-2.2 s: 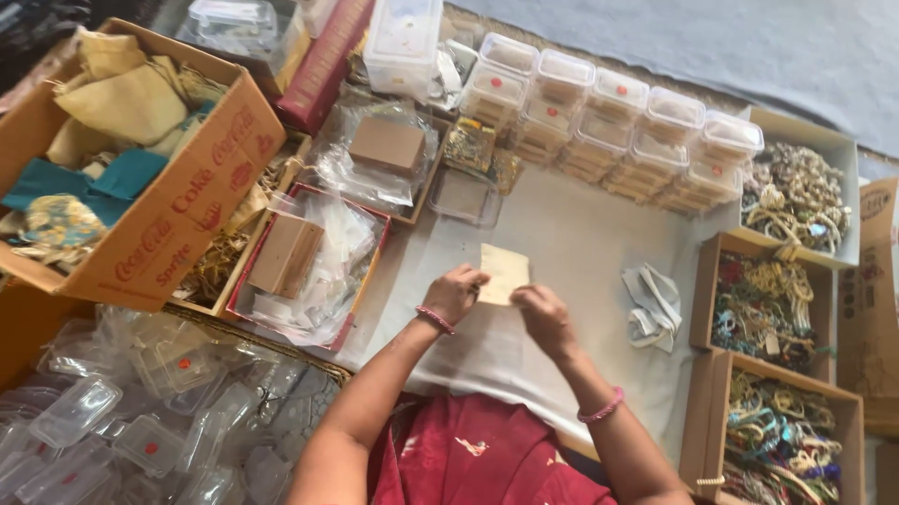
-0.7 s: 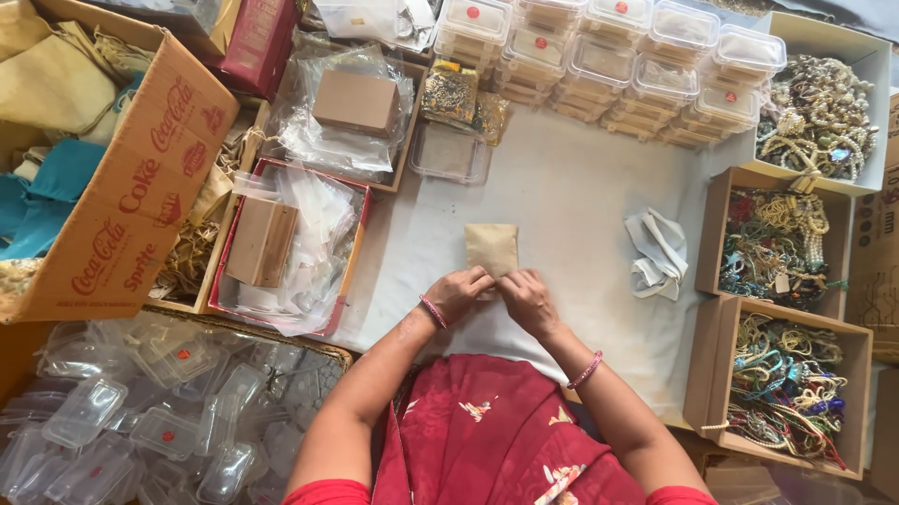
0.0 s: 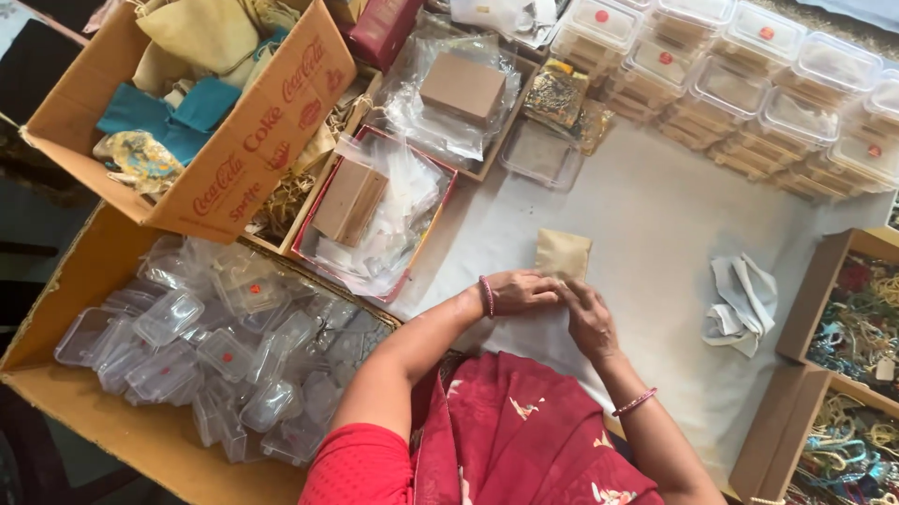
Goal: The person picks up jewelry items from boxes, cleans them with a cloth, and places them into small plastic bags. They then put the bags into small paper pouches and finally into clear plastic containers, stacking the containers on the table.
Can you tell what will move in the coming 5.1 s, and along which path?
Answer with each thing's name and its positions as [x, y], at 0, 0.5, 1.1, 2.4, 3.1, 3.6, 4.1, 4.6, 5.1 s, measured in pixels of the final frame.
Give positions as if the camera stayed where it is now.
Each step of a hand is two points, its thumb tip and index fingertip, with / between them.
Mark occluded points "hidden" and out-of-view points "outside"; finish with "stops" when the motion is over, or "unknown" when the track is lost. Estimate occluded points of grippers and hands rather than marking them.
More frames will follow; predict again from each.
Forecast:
cream cloth pouch: [563, 257] [559, 287] [564, 289] [569, 307] [562, 323] [591, 293] [584, 297] [560, 290] [624, 289]
clear plastic container with red sticker: [225, 355] [225, 355] [225, 355] [225, 355] [225, 355] [225, 355] [265, 351] [434, 237] [577, 272]
left hand: [546, 302]/[555, 298] [547, 298]/[553, 280] [552, 282]/[557, 266] [577, 291]/[567, 289] [565, 286]/[569, 273] [251, 309]/[228, 322] [302, 337]/[280, 342] [421, 253]/[421, 214] [589, 292]/[574, 248]
right hand: [573, 304]/[559, 286] [570, 303]/[565, 295] [577, 289]/[580, 274] [583, 285]/[589, 285] [560, 310]/[560, 303] [598, 288]/[585, 279] [591, 287]/[581, 282] [573, 286]/[578, 255] [606, 316]/[620, 296]

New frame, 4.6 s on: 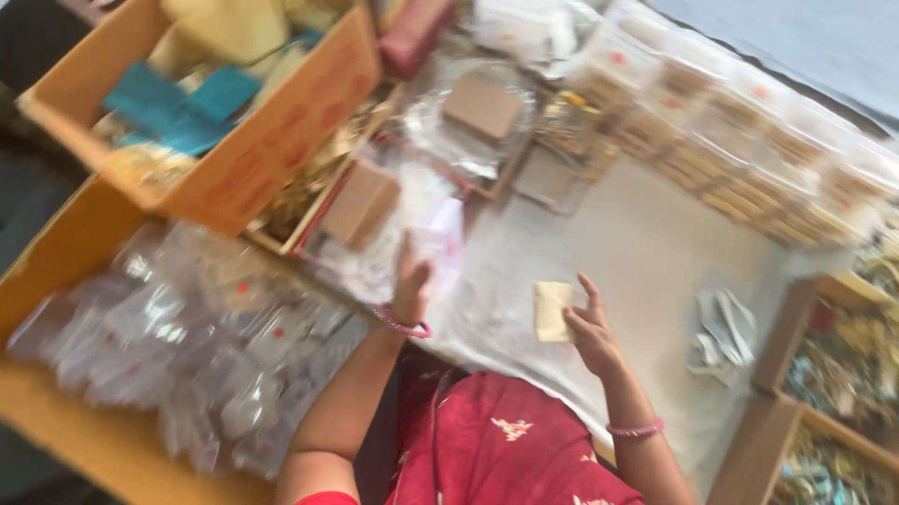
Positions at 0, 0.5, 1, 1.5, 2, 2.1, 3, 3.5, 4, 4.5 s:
cream cloth pouch: [552, 311] [616, 315] [652, 281] [562, 309] [564, 306] [564, 305] hidden hidden hidden hidden
clear plastic container with red sticker: [438, 250] [573, 296] [565, 309] [563, 304] [568, 298] [570, 297] [564, 303] [563, 300] [586, 280] [682, 149]
left hand: [428, 264]/[429, 226] [583, 315]/[570, 272] [538, 333]/[562, 281] [537, 329]/[551, 282] [539, 320]/[547, 312] [544, 323]/[547, 313] [531, 325]/[535, 318] [535, 326]/[550, 295] [540, 285]/[542, 249] [545, 310]/[543, 283]
right hand: [566, 308]/[571, 279] [597, 339]/[612, 321] [631, 297]/[637, 288] [561, 323]/[562, 317] [563, 336]/[558, 318] [564, 334]/[561, 322] [555, 335]/[568, 314] [560, 331]/[579, 305] [573, 301]/[600, 265] [665, 174]/[703, 134]

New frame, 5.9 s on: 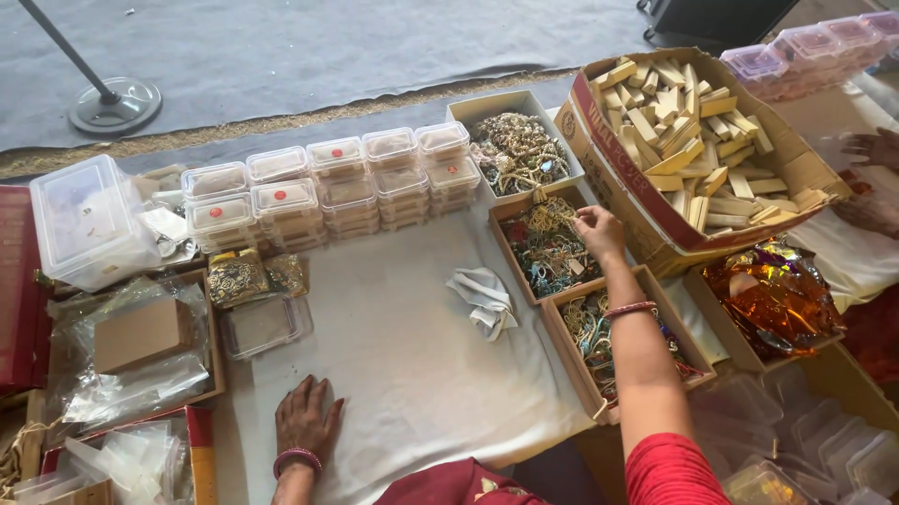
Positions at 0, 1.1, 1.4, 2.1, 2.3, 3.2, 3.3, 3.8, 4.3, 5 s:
white cleaning cloth: [483, 300] [483, 300] [483, 300] [483, 300] [483, 300] [483, 300] [477, 301] [386, 320] [454, 329] [455, 307]
white pearl necklace: hidden [560, 224] [570, 222] [357, 396] [353, 393] [391, 364] [396, 349] [357, 391] [359, 395] [377, 356]
left hand: [340, 400]/[321, 379] [341, 406]/[327, 383] [337, 405]/[322, 385] [319, 414]/[311, 398] [324, 425]/[316, 410] [394, 365]/[384, 366] [407, 348]/[400, 346] [319, 408]/[306, 401] [322, 413]/[323, 403] [347, 392]/[351, 389]
right hand: [575, 220]/[579, 214] [564, 212]/[570, 214] [581, 172]/[582, 170] [435, 339]/[441, 322] [459, 359]/[444, 339] [490, 257]/[486, 245] [462, 300]/[460, 283] [401, 348]/[384, 337] [456, 367]/[439, 353] [447, 344]/[444, 322]

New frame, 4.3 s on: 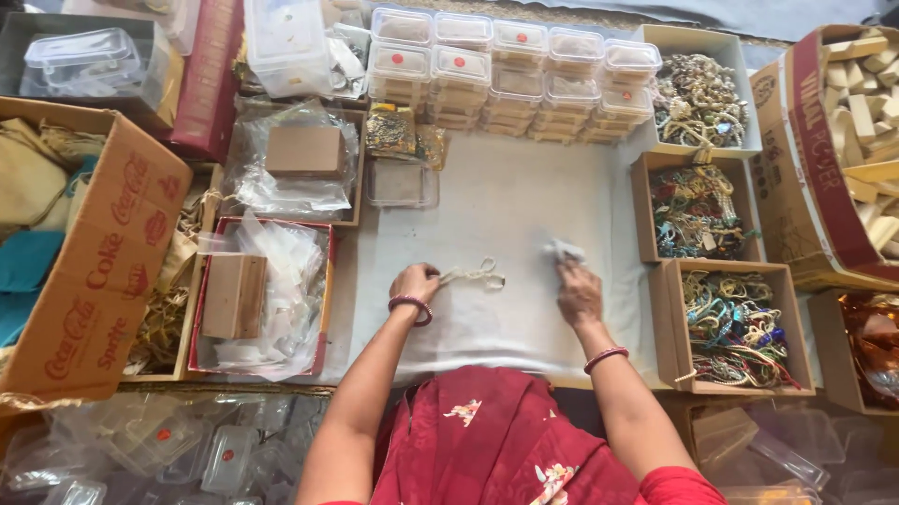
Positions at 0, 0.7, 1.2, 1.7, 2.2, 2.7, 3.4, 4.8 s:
white cleaning cloth: [563, 252] [575, 232] [510, 218] [480, 225] [456, 251] [524, 236] [507, 223] [521, 231]
white pearl necklace: [472, 276] [507, 246] [475, 254] [464, 256] [493, 242] [486, 252] [467, 249] [474, 256]
left hand: [437, 278]/[438, 271] [471, 268]/[474, 266] [445, 303]/[447, 270] [440, 298]/[439, 265] [440, 299]/[436, 265] [468, 283]/[468, 250] [439, 299]/[438, 262] [443, 300]/[435, 264]
right hand: [563, 285]/[551, 267] [566, 261]/[570, 240] [511, 247]/[508, 219] [482, 256]/[475, 228] [464, 288]/[453, 263] [533, 261]/[520, 246] [506, 258]/[501, 230] [531, 258]/[509, 238]

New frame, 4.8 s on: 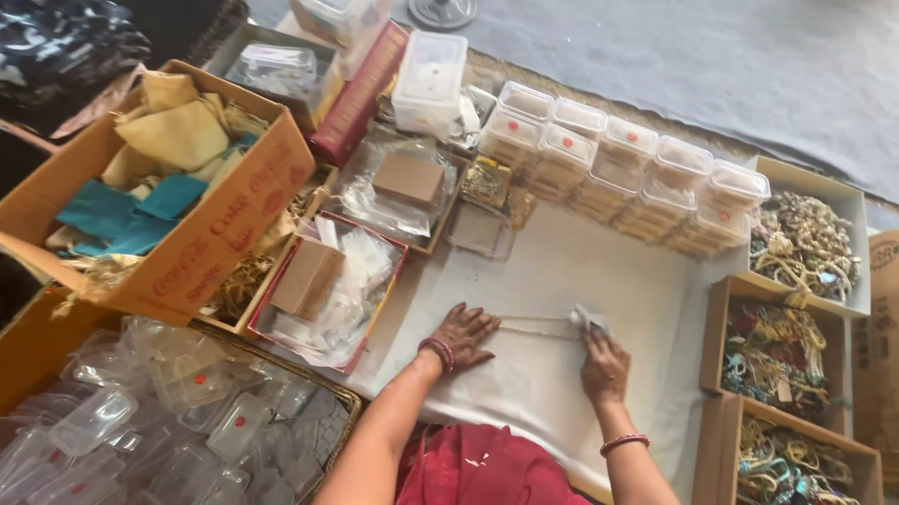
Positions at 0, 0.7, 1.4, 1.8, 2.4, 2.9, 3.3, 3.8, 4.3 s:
white cleaning cloth: [587, 320] [605, 314] [537, 300] [604, 321] [601, 323] [576, 302] [512, 302] [517, 296] [603, 314]
white pearl necklace: [535, 327] [541, 320] [523, 325] [541, 325] [539, 327] [483, 286] [485, 301] [488, 322] [536, 327]
left hand: [492, 356]/[496, 320] [492, 350]/[498, 313] [489, 350]/[505, 323] [491, 352]/[503, 317] [489, 343]/[502, 322] [530, 339]/[529, 336] [483, 363]/[484, 358] [476, 345]/[486, 336] [475, 343]/[489, 328]
right hand: [589, 350]/[574, 322] [608, 339]/[604, 318] [546, 328]/[538, 316] [601, 349]/[595, 321] [602, 354]/[594, 330] [587, 329]/[581, 311] [526, 333]/[514, 318] [523, 330]/[514, 310] [598, 346]/[588, 319]

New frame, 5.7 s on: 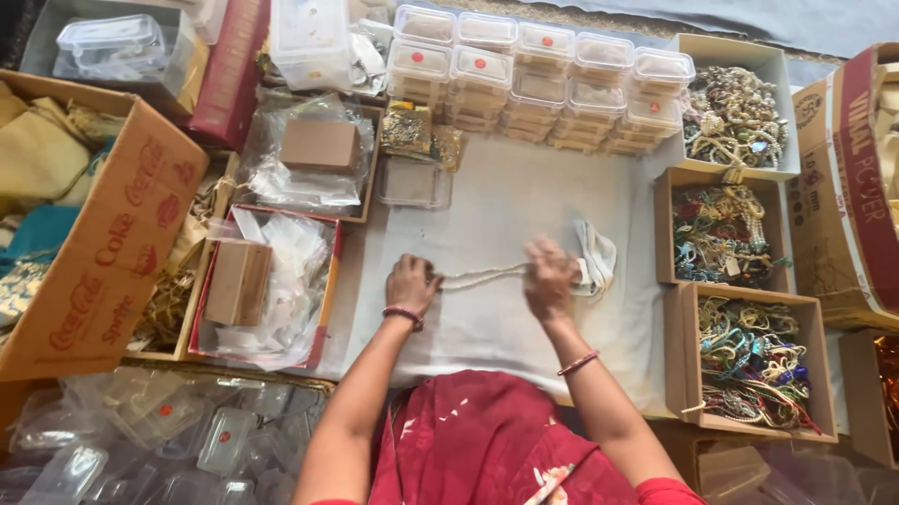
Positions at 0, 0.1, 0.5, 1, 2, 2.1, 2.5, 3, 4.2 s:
left hand: [442, 271]/[430, 263] [452, 276]/[441, 272] [468, 260]/[478, 274] [456, 240]/[484, 261] [477, 279]/[482, 270] [480, 288]/[477, 284] [479, 283]/[489, 271] [479, 287]/[482, 279] [486, 292]/[484, 282]
right hand: [533, 264]/[529, 247] [492, 278]/[489, 253] [489, 266]/[497, 262] [484, 277]/[493, 276] [478, 302]/[481, 295] [491, 289]/[492, 282] [486, 289]/[497, 280] [485, 302]/[485, 298] [500, 271]/[490, 274]

